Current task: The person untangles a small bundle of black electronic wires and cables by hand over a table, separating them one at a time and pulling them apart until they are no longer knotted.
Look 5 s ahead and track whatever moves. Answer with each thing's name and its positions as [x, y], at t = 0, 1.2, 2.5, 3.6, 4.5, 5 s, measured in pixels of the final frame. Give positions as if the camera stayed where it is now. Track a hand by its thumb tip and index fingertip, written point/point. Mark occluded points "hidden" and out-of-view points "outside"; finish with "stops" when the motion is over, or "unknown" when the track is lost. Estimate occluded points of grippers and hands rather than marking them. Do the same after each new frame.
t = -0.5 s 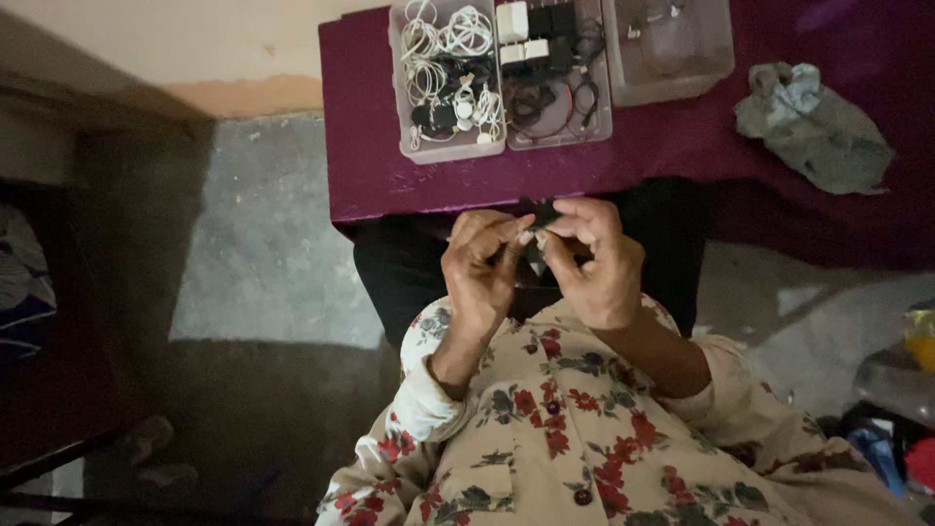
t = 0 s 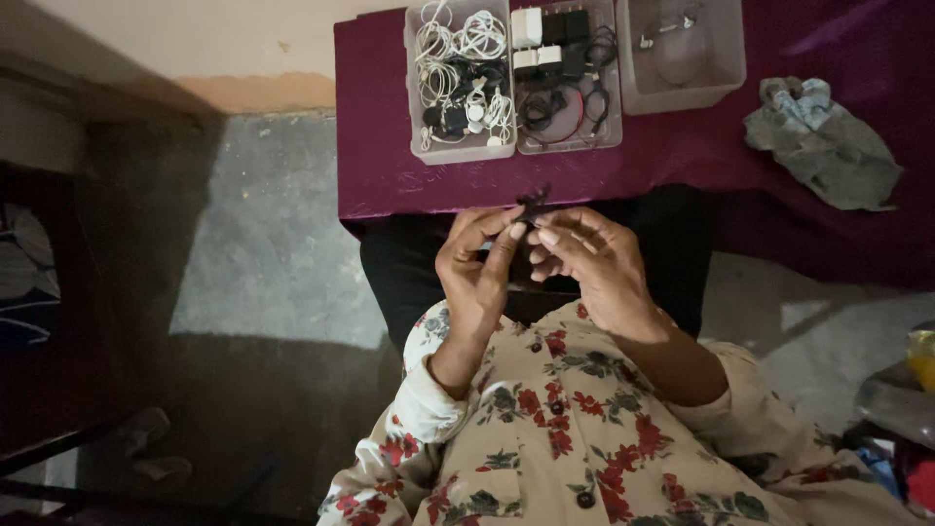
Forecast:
black coiled earphone cable: [529, 215] [501, 204] [457, 237] [463, 245] [482, 255] [494, 256]
left hand: [516, 231]/[516, 211] [531, 242]/[525, 214] [457, 249]/[448, 227] [477, 243]/[488, 251] [500, 247]/[503, 254] [515, 257]/[514, 253]
right hand: [553, 235]/[541, 223] [543, 227]/[535, 222] [478, 221]/[477, 215] [533, 219]/[522, 215] [524, 244]/[524, 240] [568, 237]/[547, 247]

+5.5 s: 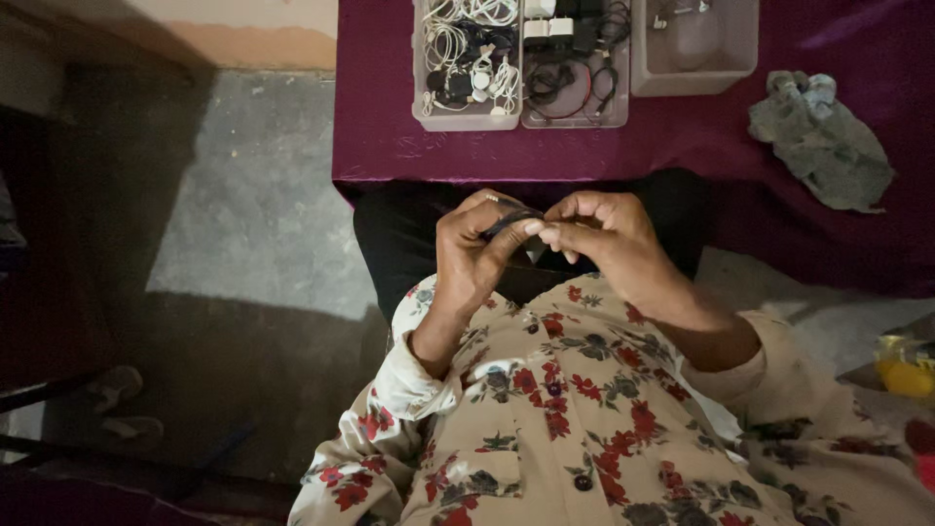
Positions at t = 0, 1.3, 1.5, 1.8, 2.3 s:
black coiled earphone cable: [516, 222] [531, 195] [540, 151] [549, 144] [566, 169]
left hand: [537, 223]/[535, 221] [537, 181]/[544, 188] [537, 147]/[547, 150] [540, 141]/[556, 145] [536, 166]/[501, 123]
right hand: [546, 232]/[542, 234] [563, 183]/[564, 171] [576, 143]/[578, 135] [579, 137]/[577, 132] [572, 163]/[576, 148]

